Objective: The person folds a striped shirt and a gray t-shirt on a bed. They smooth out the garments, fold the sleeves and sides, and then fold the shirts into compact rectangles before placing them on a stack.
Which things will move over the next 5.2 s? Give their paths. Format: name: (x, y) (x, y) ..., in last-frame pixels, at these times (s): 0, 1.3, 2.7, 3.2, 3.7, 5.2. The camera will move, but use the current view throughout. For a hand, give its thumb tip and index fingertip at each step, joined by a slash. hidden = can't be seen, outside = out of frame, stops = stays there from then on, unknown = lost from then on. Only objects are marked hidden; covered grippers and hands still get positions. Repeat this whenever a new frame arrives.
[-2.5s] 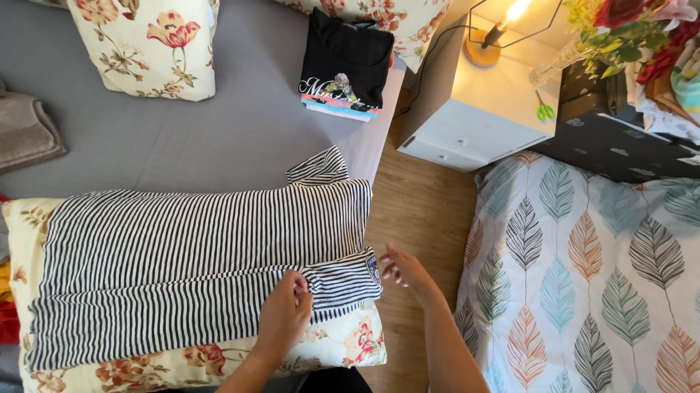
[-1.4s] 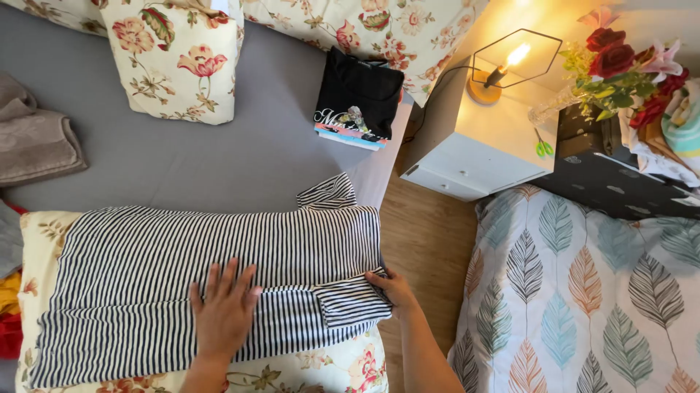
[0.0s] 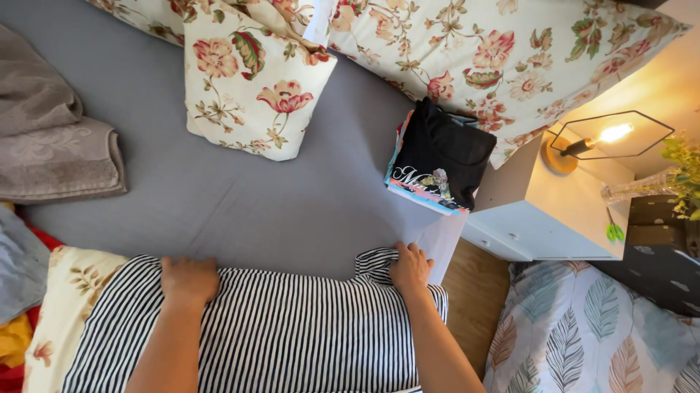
navy and white striped shirt: (262, 327) (267, 360) (272, 351) (258, 347) (259, 356) (258, 343)
left hand: (200, 268)/(209, 270) (83, 332)/(92, 313) (100, 384)/(81, 365) (176, 319)/(176, 293) (187, 290)/(189, 273) (396, 385)/(398, 372)
right hand: (395, 263)/(394, 248) (469, 339)/(475, 322) outside/(442, 392) (450, 298)/(441, 304) (452, 303)/(441, 286) outside/(426, 382)

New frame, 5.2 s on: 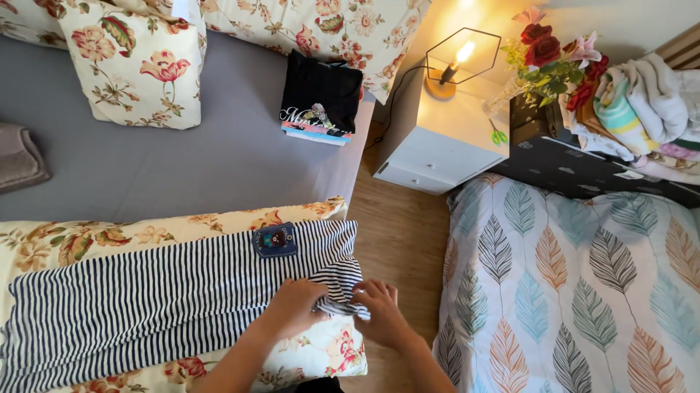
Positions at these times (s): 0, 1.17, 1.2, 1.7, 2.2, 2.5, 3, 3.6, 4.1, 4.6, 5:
navy and white striped shirt: (186, 300) (206, 304) (202, 304) (216, 299) (260, 292) (272, 289) (277, 287) (232, 295) (185, 332) (217, 318) (219, 313)
left hand: (324, 313)/(324, 301) (167, 310)/(149, 285) (147, 314)/(127, 290) (72, 330)/(61, 334) (242, 325)/(241, 282) (193, 330)/(199, 305) (189, 308)/(184, 301) (110, 311)/(105, 298) (193, 369)/(191, 324) (171, 307)/(147, 282) (203, 265)/(191, 254)
right hand: (357, 317)/(353, 305) (271, 318)/(273, 280) (271, 320)/(272, 282) (228, 329)/(225, 291) (284, 273)/(273, 273) (290, 289)/(287, 274) (290, 304)/(303, 278) (229, 301)/(246, 270) (255, 292)/(219, 294) (255, 309)/(272, 275) (254, 320)/(245, 284)

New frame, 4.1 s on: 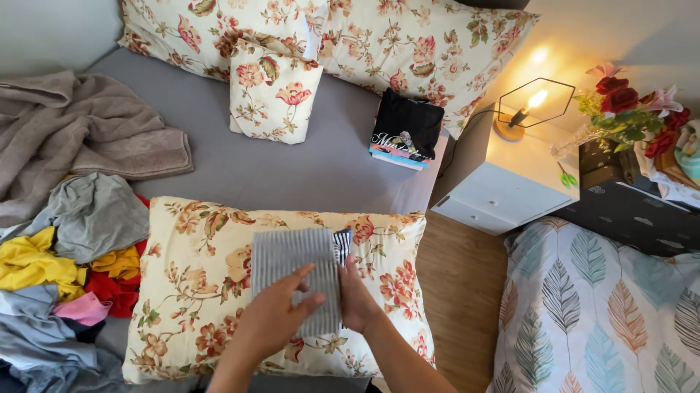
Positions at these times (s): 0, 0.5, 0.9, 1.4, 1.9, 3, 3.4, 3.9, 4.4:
navy and white striped shirt: (297, 275) (309, 278) (306, 270) (304, 250) (307, 274) (309, 285) (302, 284) (357, 248) (427, 139)
left hand: (312, 294)/(306, 266) (277, 264)/(260, 243) (297, 240)/(284, 234) (312, 254)/(304, 233) (283, 282)/(265, 282) (275, 317)/(266, 324) (270, 317)/(272, 329) (312, 266)/(307, 232) (385, 166)/(395, 138)
right hand: (349, 255)/(315, 258) (340, 276)/(351, 255) (338, 286)/(333, 256) (327, 277)/(330, 248) (329, 265)/(332, 261) (352, 290)/(355, 287) (347, 298)/(354, 280) (381, 264)/(385, 244) (442, 182)/(444, 160)

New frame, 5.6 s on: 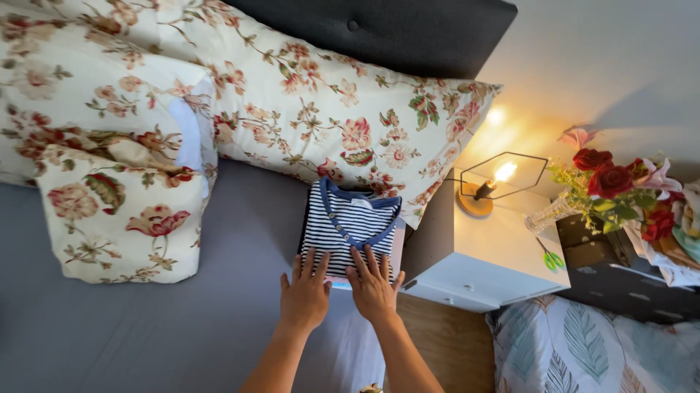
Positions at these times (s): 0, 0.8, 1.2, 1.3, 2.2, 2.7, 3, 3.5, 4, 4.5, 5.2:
left hand: (328, 286)/(325, 257) outside outside outside outside outside outside outside outside outside outside
right hand: (348, 272)/(356, 251) outside outside outside outside outside outside outside outside outside outside

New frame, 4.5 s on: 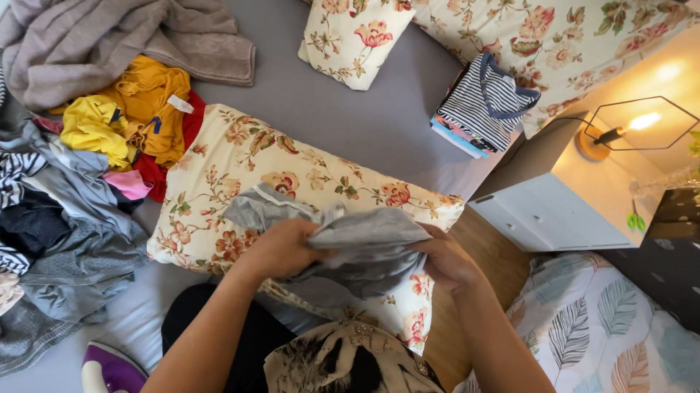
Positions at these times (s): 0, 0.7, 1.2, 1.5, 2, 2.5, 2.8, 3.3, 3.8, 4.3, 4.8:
light gray t-shirt: (345, 249) (351, 266) (391, 264) (371, 258) (371, 238) (382, 252) (379, 267) (386, 268) (361, 247) (366, 257) (384, 254)
left hand: (330, 257)/(334, 242) (340, 227)/(348, 210) (373, 256)/(370, 201) (325, 211)/(335, 177) (269, 190)/(270, 171) (318, 247)/(329, 241) (328, 250)/(330, 243) (351, 232)/(347, 230) (298, 149)/(288, 136) (372, 245)/(372, 258) (362, 258)/(363, 234)
right hand: (402, 248)/(394, 227) (384, 300)/(370, 270) (434, 235)/(393, 248) (395, 278)/(393, 244) (415, 242)/(414, 225) (443, 230)/(428, 227) (420, 259)/(416, 255) (417, 268)/(415, 255) (429, 258)/(417, 255) (422, 234)/(395, 235) (428, 231)/(401, 232)

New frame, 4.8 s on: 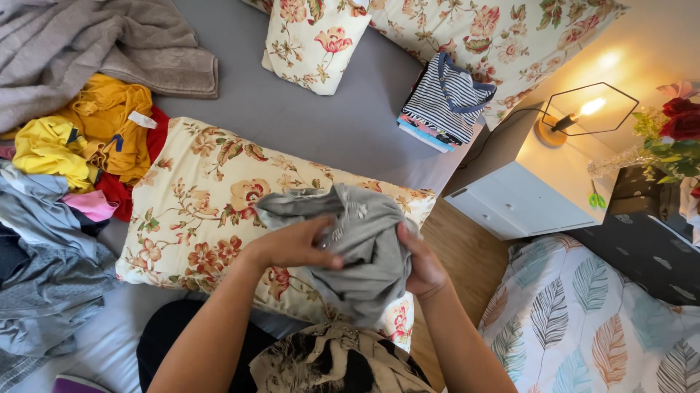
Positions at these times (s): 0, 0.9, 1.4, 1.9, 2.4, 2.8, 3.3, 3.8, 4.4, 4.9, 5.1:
light gray t-shirt: (355, 249) (346, 247) (347, 257) (357, 260) (366, 243) (340, 233) (337, 213) (304, 211) (314, 205) (336, 206) (368, 128)
left hand: (336, 256)/(336, 232) (310, 216)/(318, 208) (313, 200)/(297, 188) (346, 259)/(352, 236) (259, 185)/(259, 181) (318, 233)/(311, 229) (254, 173)/(279, 176) (174, 202)/(183, 181) (199, 149)/(243, 149) (220, 183)/(231, 161) (193, 43)/(205, 16)
right hand: (399, 222)/(375, 227) (382, 257)/(379, 234) (388, 260)/(367, 243) (393, 243)/(366, 233) (421, 249)/(415, 218) (441, 203)/(418, 203) (374, 226)/(391, 195) (432, 254)/(418, 234) (417, 206)/(427, 205) (482, 188)/(465, 183) (576, 140)/(560, 123)

